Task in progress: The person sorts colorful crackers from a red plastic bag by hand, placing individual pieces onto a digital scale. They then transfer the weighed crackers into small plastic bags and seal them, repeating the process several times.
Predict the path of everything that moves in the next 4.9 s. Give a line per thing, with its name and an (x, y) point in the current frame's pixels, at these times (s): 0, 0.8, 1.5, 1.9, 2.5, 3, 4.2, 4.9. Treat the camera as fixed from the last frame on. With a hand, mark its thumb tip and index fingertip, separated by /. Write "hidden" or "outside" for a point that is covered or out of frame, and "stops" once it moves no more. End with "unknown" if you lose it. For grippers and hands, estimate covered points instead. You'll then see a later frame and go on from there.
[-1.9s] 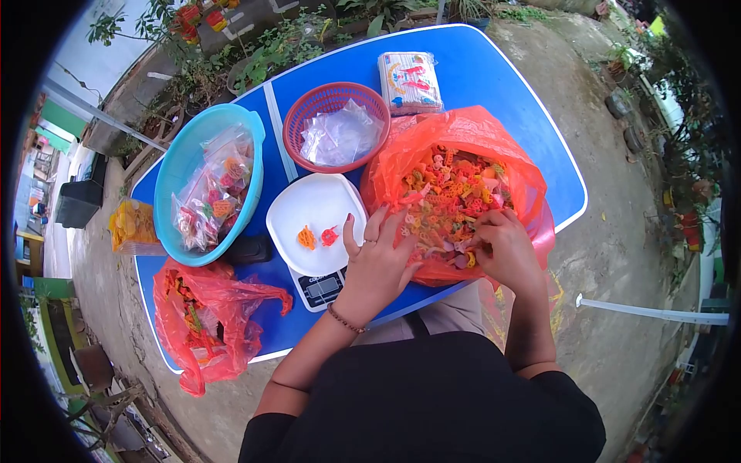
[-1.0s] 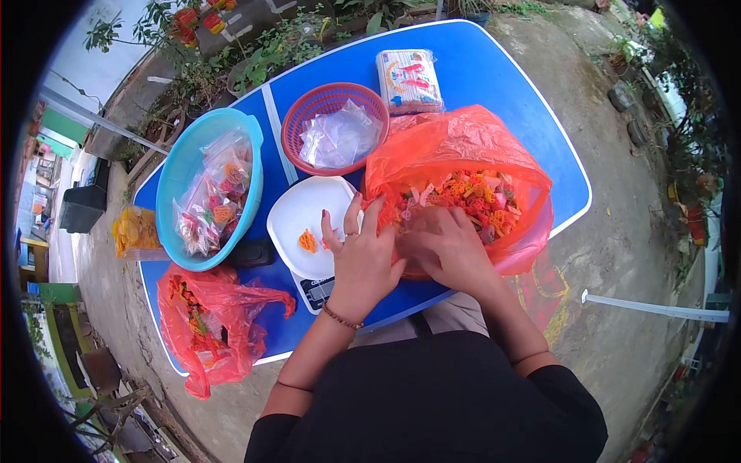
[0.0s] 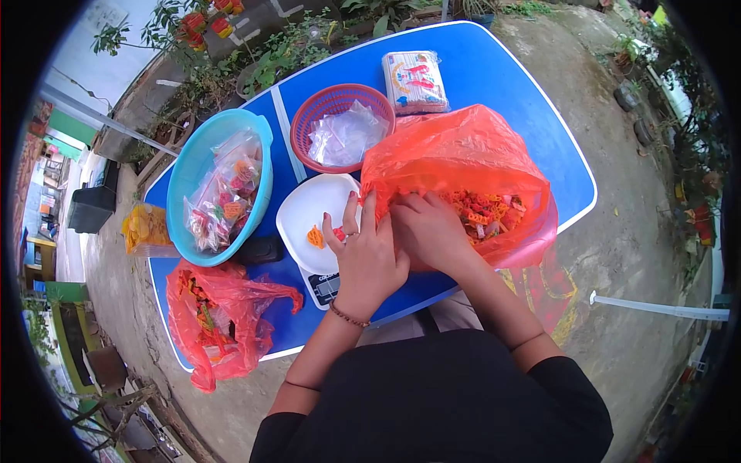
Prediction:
orange lattice cracker: hidden (414, 232) (322, 230) hidden hidden hidden (314, 227) (314, 227)
small clear zip bag: hidden hidden hidden hidden (344, 151) (308, 202) (330, 292) (313, 277)
left hand: (397, 249)/(386, 216) (400, 233)/(399, 232) (312, 226)/(309, 219) (317, 199)/(309, 175) (325, 179)/(323, 151) (324, 215)/(310, 181) (358, 314)/(337, 268) (330, 281)/(295, 260)
right hand: (404, 227)/(399, 212) (423, 228)/(419, 221) (344, 232)/(324, 221) (325, 186)/(308, 174) (344, 152)/(347, 150) (338, 206)/(333, 194) (369, 309)/(350, 302) (326, 244)/(308, 228)

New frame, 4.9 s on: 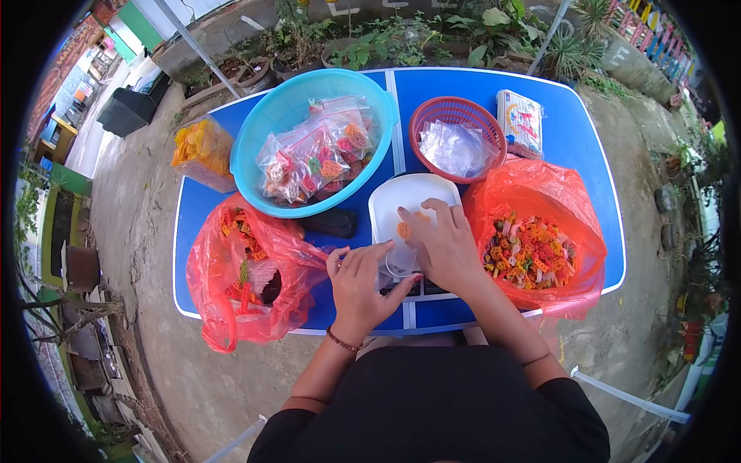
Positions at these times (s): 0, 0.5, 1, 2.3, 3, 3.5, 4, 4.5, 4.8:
orange lattice cracker: (403, 230) (410, 251) hidden hidden hidden hidden hidden hidden hidden
small clear zip bag: (399, 267) (399, 268) (408, 267) (422, 278) (426, 284) (412, 274) (421, 277) (425, 278) (429, 272)
left hand: (412, 277)/(389, 246) (417, 273)/(393, 241) (429, 283)/(410, 240) (420, 273)/(416, 268) (419, 262)/(429, 265) (397, 255)/(407, 252) (419, 271)/(414, 259) (414, 264)/(420, 261) (433, 277)/(432, 260)
right hand: (419, 241)/(410, 219) (423, 256)/(426, 246) (427, 274)/(421, 267) (433, 260)/(435, 251) (430, 299)/(431, 286) (442, 248)/(438, 236) (439, 267)/(443, 257) (435, 283)/(432, 268) (440, 271)/(444, 259)

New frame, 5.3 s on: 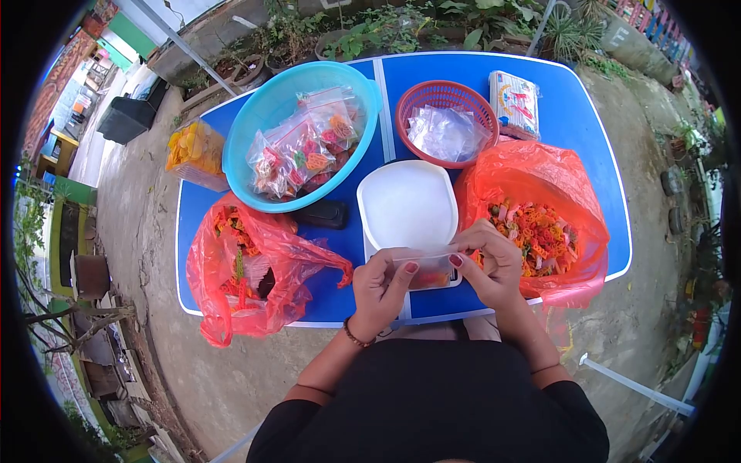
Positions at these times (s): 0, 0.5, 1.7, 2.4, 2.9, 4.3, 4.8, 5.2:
small clear zip bag: (426, 267) (429, 267) (318, 214) (279, 169) hidden hidden hidden hidden
left hand: (414, 267)/(414, 255) (419, 261)/(416, 260) (309, 210)/(296, 194) (283, 189)/(268, 162) (300, 190)/(283, 158) (581, 242)/(596, 222) (549, 248)/(566, 238) (528, 219)/(544, 207)
right hand: (452, 256)/(456, 254) (449, 262)/(452, 259) (353, 221)/(339, 201) (299, 192)/(287, 163) (319, 203)/(300, 172) (570, 269)/(579, 257) (558, 286)/(576, 261) (562, 279)/(557, 268)

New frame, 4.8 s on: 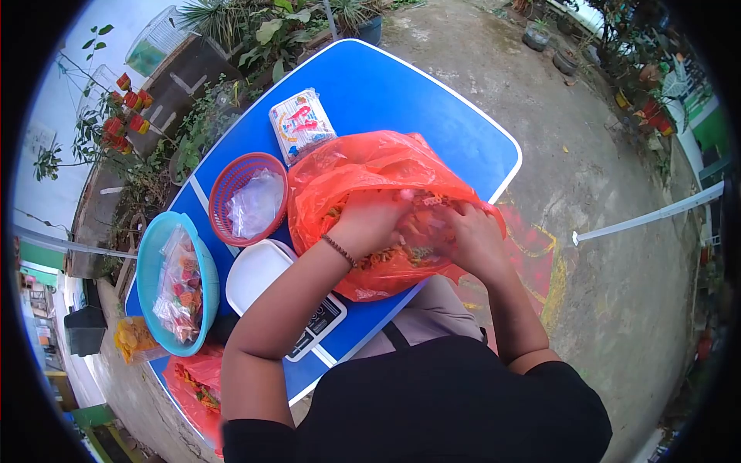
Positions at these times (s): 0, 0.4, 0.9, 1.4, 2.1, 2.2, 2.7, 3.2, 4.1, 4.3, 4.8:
green cracker: hidden hidden hidden hidden hidden hidden (423, 236) (394, 252) (265, 297) stops
left hand: (403, 222)/(414, 199) (363, 215)/(371, 192) (375, 239)/(378, 200) (389, 258)/(389, 234) (407, 251)/(404, 235) (404, 250)/(401, 236) (383, 252)/(386, 246) (361, 273)/(358, 265) (253, 301)/(252, 291) (271, 292)/(268, 281) (383, 302)/(372, 292)
right hand: (442, 243)/(441, 209) (436, 238)/(423, 232) (429, 183)/(418, 171) (441, 239)/(430, 227) (439, 241)/(441, 237) (438, 239)/(438, 233) (435, 236)/(427, 232) (408, 252)/(401, 251) (278, 291)/(264, 287) (292, 279)/(275, 273) (389, 252)/(375, 246)

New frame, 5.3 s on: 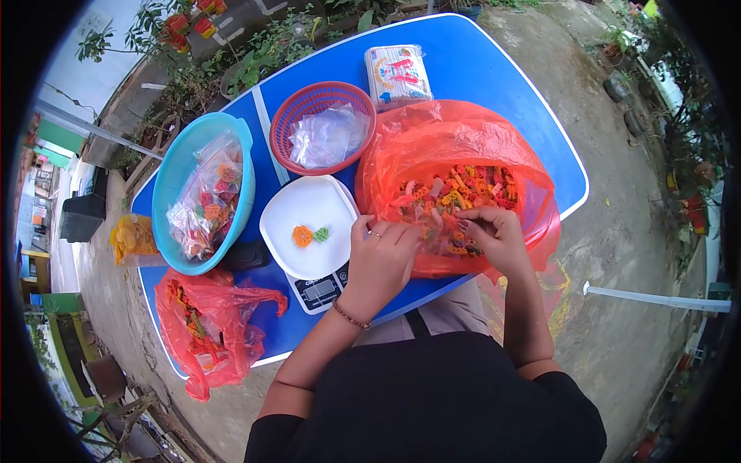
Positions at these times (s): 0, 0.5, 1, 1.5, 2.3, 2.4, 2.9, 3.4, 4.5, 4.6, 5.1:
red cone-shaped cracker: hidden (412, 234) (314, 237) (313, 246) stops
small clear zip bag: hidden hidden hidden hidden hidden hidden hidden hidden (310, 135) (311, 138) (291, 213)
left hand: (415, 246)/(418, 229) (391, 258)/(391, 247) (356, 272)/(348, 266) (403, 261)/(405, 246) (413, 204)/(408, 160) (411, 208)/(402, 159) (414, 234)/(407, 182) (420, 251)/(417, 228) (329, 188)/(298, 149) (327, 192)/(296, 152) (298, 218)/(287, 188)
right hand: (462, 227)/(456, 213) (413, 236)/(409, 227) (318, 236)/(309, 227) (448, 203)/(440, 191) (440, 167)/(436, 151) (441, 174)/(437, 155) (472, 234)/(462, 223) (446, 226)/(437, 215) (320, 147)/(320, 130) (323, 147)/(324, 137) (313, 203)/(305, 192)

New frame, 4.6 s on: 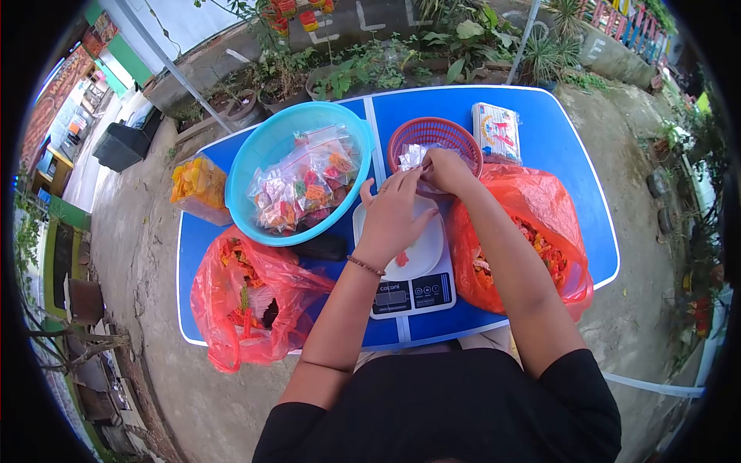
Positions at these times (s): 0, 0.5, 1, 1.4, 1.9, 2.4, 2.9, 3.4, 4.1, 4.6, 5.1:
round orange lattice cracker: (389, 238) (389, 238) (389, 238) (389, 238) (389, 238) (389, 238) (400, 260) (395, 276) (389, 300) (399, 309) (398, 310)
green cracker: (409, 241) (409, 241) (409, 241) (409, 241) (409, 241) (409, 241) (409, 241) (409, 241) hidden hidden (427, 258)
red cone-shaped cracker: (402, 258) (402, 258) (402, 258) (402, 258) (402, 258) (402, 258) (402, 258) (402, 258) (402, 263) (403, 268) (398, 295)
small clear zip bag: (415, 162) (418, 220) (415, 268) (416, 295) (404, 305) (383, 288) (380, 283) (370, 278) (380, 283) (397, 290) (398, 291)
left hand: (433, 214)/(418, 170) (428, 226)/(422, 198) (429, 264)/(418, 264) (439, 308)/(433, 278) (428, 325)/(425, 294) (402, 295)/(376, 263) (406, 282)/(377, 252) (363, 284)/(374, 243) (335, 257)/(394, 246) (370, 260)/(417, 261) (364, 259)/(416, 260)
right hand: (424, 174)/(425, 166) (438, 218)/(436, 206) (438, 268)/(434, 259) (442, 298)/(437, 290) (444, 329)/(424, 314) (402, 254)/(396, 240) (407, 258)/(406, 248) (420, 254)/(412, 244) (416, 253)/(412, 243) (420, 263)/(411, 256) (436, 251)/(425, 240)

